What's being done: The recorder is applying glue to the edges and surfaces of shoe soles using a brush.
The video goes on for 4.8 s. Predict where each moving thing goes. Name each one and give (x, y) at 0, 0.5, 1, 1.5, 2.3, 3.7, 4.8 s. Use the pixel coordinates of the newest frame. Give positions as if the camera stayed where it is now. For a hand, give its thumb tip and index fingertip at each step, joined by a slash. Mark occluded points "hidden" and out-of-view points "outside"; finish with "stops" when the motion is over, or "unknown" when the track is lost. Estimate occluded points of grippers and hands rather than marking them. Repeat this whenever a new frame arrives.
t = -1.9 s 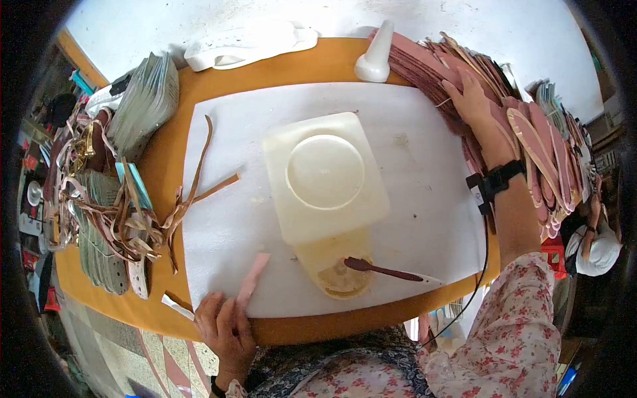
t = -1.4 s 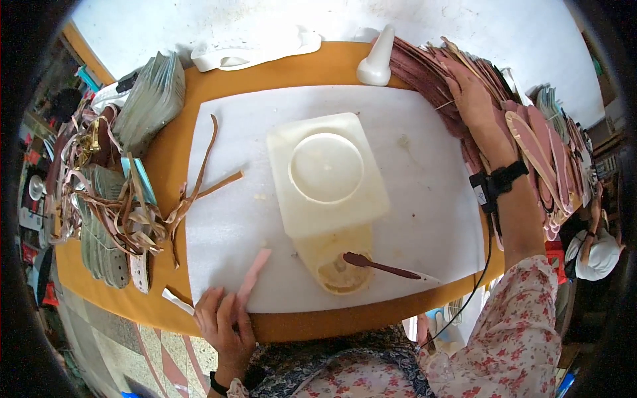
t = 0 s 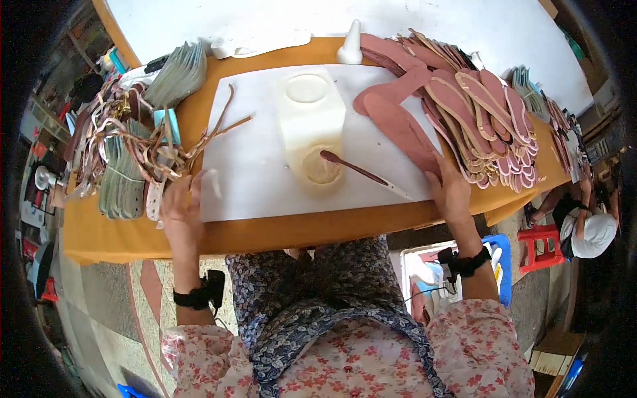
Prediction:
maroon and white toothbrush: (364, 173) (364, 173) (364, 173) (364, 173) (364, 173) (364, 175) (320, 201)
pink shoe sole: (403, 131) (404, 136) (409, 134) (406, 137) (456, 116) (235, 198) (235, 198)
left hand: (191, 195)/(186, 178) (213, 212)/(208, 197) (212, 211)/(207, 201) (214, 211)/(208, 199) (212, 210)/(205, 198) (228, 200)/(234, 193) (225, 200)/(231, 192)
right hand: (429, 175)/(436, 152) (424, 176)/(436, 161) (431, 170)/(436, 152) (434, 169)/(435, 156) (450, 163)/(445, 158) (394, 203)/(383, 188) (334, 237)/(321, 219)

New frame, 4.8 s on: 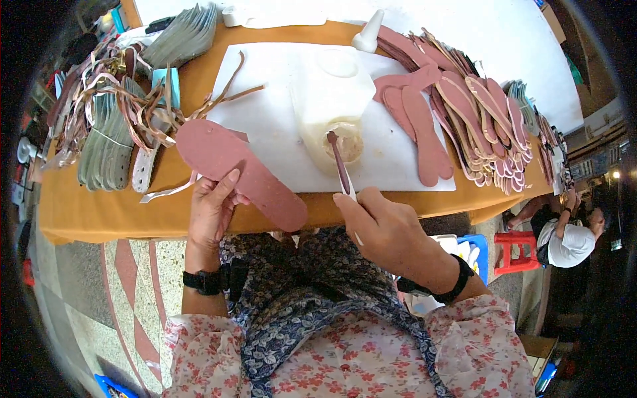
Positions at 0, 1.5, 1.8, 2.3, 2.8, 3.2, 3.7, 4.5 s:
maroon and white toothbrush: (344, 179) (347, 153) (363, 159) (357, 161) (342, 172) (337, 168) (335, 153) (352, 163)
right hand: (357, 218)/(346, 198) (328, 181)/(345, 177) (353, 161)/(362, 158) (355, 177)/(357, 168) (329, 202)/(342, 199) (328, 202)/(332, 197) (317, 174)/(329, 177) (355, 183)/(359, 176)

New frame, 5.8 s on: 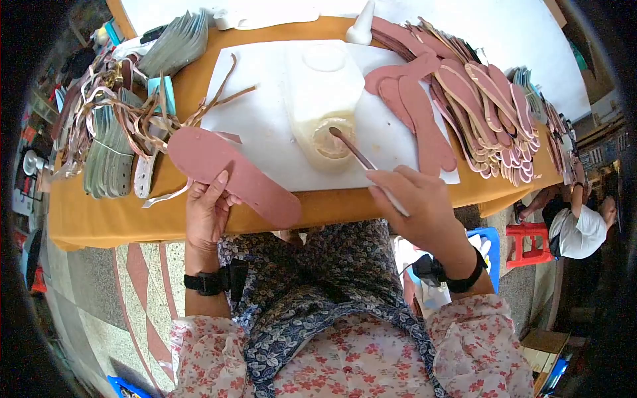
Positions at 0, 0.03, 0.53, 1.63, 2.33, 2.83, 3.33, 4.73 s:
maroon and white toothbrush: (365, 164) (363, 164) (342, 166) (334, 158) (336, 147) (385, 142) (398, 151) (336, 187)
pink shoe sole: (233, 173) (232, 173) (232, 173) (232, 174) (231, 174) (232, 173) (234, 174) (239, 186)
right hand: (380, 190)/(376, 174) (376, 192)/(372, 176) (347, 196)/(356, 195) (340, 198)/(339, 192) (336, 159)/(361, 159) (410, 148)/(410, 157) (460, 150)/(428, 161) (409, 183)/(377, 194)

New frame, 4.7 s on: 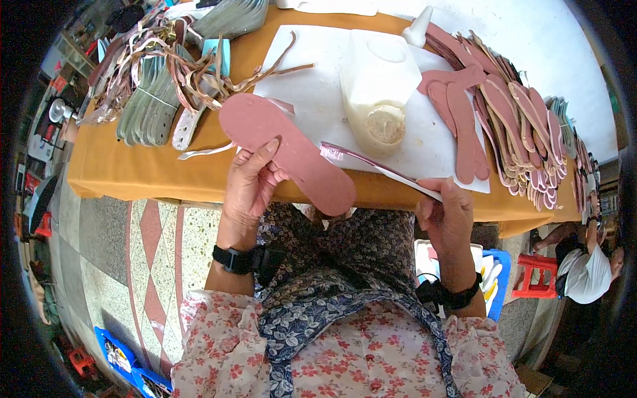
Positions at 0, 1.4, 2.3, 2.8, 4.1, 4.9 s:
maroon and white toothbrush: (382, 169) (367, 155) (384, 174) (437, 161) (385, 122) hidden
pink shoe sole: (288, 151) (295, 156) (259, 139) (253, 136) stops
left hand: (270, 144)/(279, 138) (282, 151)/(289, 145) (242, 131)/(246, 125) (239, 134)/(242, 129) stops
right hand: (450, 178)/(418, 183) (426, 166)/(401, 171) (440, 187)/(419, 193) (466, 180)/(454, 179) (348, 146)/(367, 153) (364, 137)/(383, 145)

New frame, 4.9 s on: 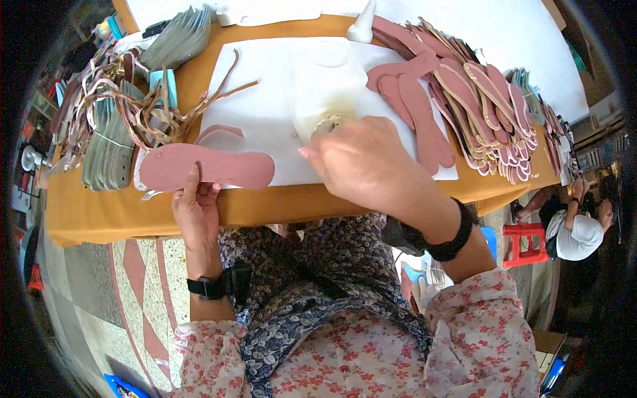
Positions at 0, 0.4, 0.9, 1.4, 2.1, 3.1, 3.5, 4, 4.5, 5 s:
maroon and white toothbrush: hidden hidden (341, 134) (349, 131) (360, 126) (356, 163) (330, 167) (335, 169) (335, 171) (407, 149)
right hand: (310, 152)/(332, 155) (318, 158)/(346, 156) (335, 133)/(369, 135) (333, 135)/(357, 128) (370, 135)/(392, 138) (420, 165)/(398, 176) (395, 163)/(369, 175) (400, 167)/(376, 180) (400, 180)/(374, 191) (451, 155)/(434, 163)

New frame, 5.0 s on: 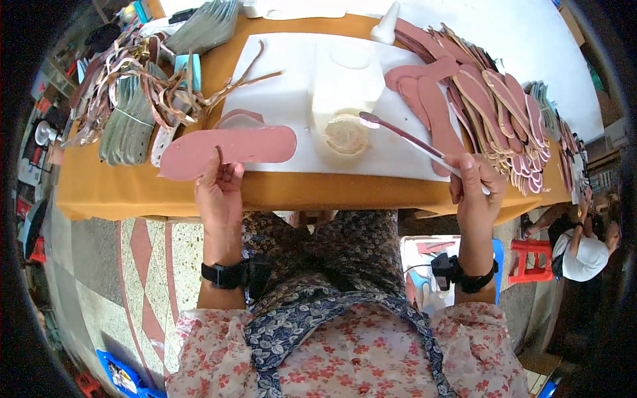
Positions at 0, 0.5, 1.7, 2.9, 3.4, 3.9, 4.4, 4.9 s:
maroon and white toothbrush: (422, 146) (383, 142) (400, 135) (371, 155) (369, 160) (402, 157) (387, 153) (342, 137)
pink shoe sole: (227, 149) (245, 155) (253, 151) (248, 150) (245, 148) (241, 151) (259, 158) (270, 151)
left hand: (212, 153)/(214, 148) (234, 157)/(238, 150) (246, 152)/(252, 149) (232, 154)/(236, 146) (228, 149)/(232, 144) (225, 154)/(227, 148) (250, 157)/(253, 154) (266, 154)/(273, 154)
right hand: (464, 155)/(448, 162) (390, 142)/(405, 147) (440, 114)/(426, 139) (432, 162)/(410, 174) (430, 176)/(407, 185) (451, 172)/(430, 178) (397, 161)/(401, 161) (330, 154)/(360, 149)

